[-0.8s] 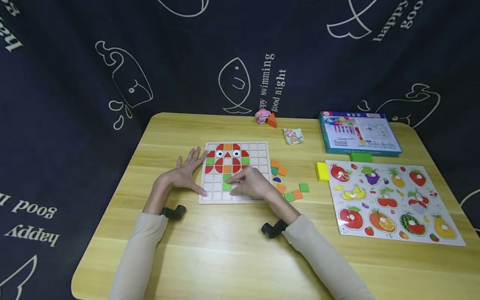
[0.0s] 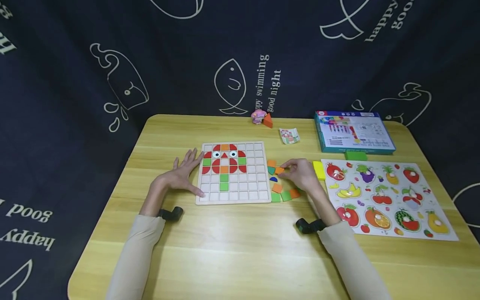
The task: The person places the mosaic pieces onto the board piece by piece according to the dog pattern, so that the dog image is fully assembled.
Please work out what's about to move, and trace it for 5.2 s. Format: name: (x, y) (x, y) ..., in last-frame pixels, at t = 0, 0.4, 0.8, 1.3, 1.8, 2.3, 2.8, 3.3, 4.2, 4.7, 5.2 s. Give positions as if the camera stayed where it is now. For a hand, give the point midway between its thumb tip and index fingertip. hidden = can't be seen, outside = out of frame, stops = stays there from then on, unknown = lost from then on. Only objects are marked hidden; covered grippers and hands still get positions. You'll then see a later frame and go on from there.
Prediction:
orange square tile: (280, 170) (245, 177) (233, 178) stops
orange square tile: (271, 163) (271, 163) (271, 163) (274, 162) (276, 161) (269, 162) (244, 176) stops
teal quarter-circle tile: (271, 170) (271, 170) (271, 170) (271, 170) (271, 170) (271, 170) (271, 170) (271, 170) (279, 169) (278, 166) (253, 175)
right hand: (282, 172) (249, 179) (238, 178) (258, 165) (281, 159) (274, 164) (250, 178) (269, 171) (282, 167) (281, 168) (258, 177)

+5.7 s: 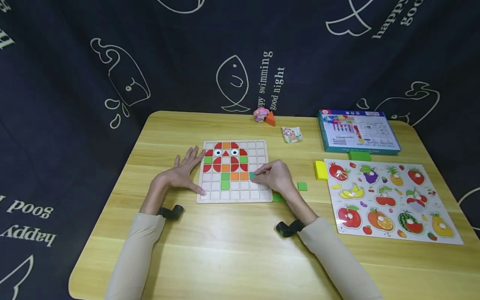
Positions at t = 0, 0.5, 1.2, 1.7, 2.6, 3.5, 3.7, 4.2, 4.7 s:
blue semicircle tile: (275, 178) (275, 178) (275, 178) (276, 173) (263, 177) stops
right hand: (257, 178) (283, 175) (285, 170) (280, 176) (266, 178) (267, 178) (267, 178) (272, 176) (283, 175)

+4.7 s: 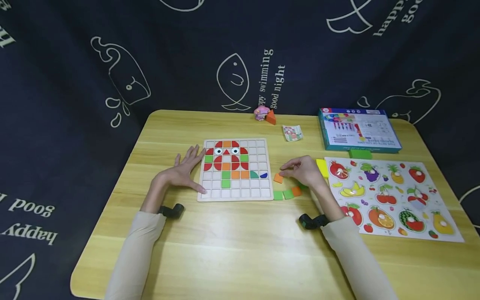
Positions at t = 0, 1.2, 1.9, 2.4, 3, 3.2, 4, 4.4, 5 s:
orange square tile: (279, 178) (242, 180) (235, 183) stops
orange square tile: (295, 191) (295, 191) (295, 191) (295, 191) (298, 197) (300, 201) (274, 189) (246, 184) (245, 184)
right hand: (284, 174) (248, 181) (240, 184) (294, 190) (297, 190) (301, 192) (280, 191) (252, 186) (253, 184)

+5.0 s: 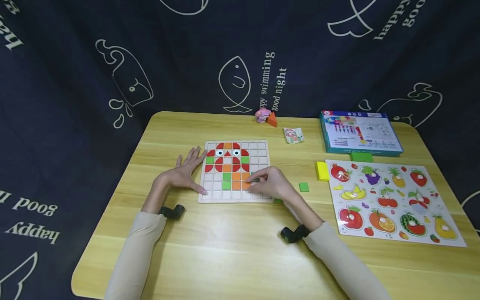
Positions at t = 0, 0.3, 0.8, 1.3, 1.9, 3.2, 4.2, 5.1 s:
green square tile: (278, 198) (278, 198) (282, 194) (228, 193) stops
green square tile: (289, 196) (289, 196) (289, 196) (289, 196) (289, 196) (292, 196) (256, 185) (256, 185)
right hand: (253, 186) (282, 191) (286, 195) (234, 195) (230, 196) (296, 194) (262, 186) (304, 191)

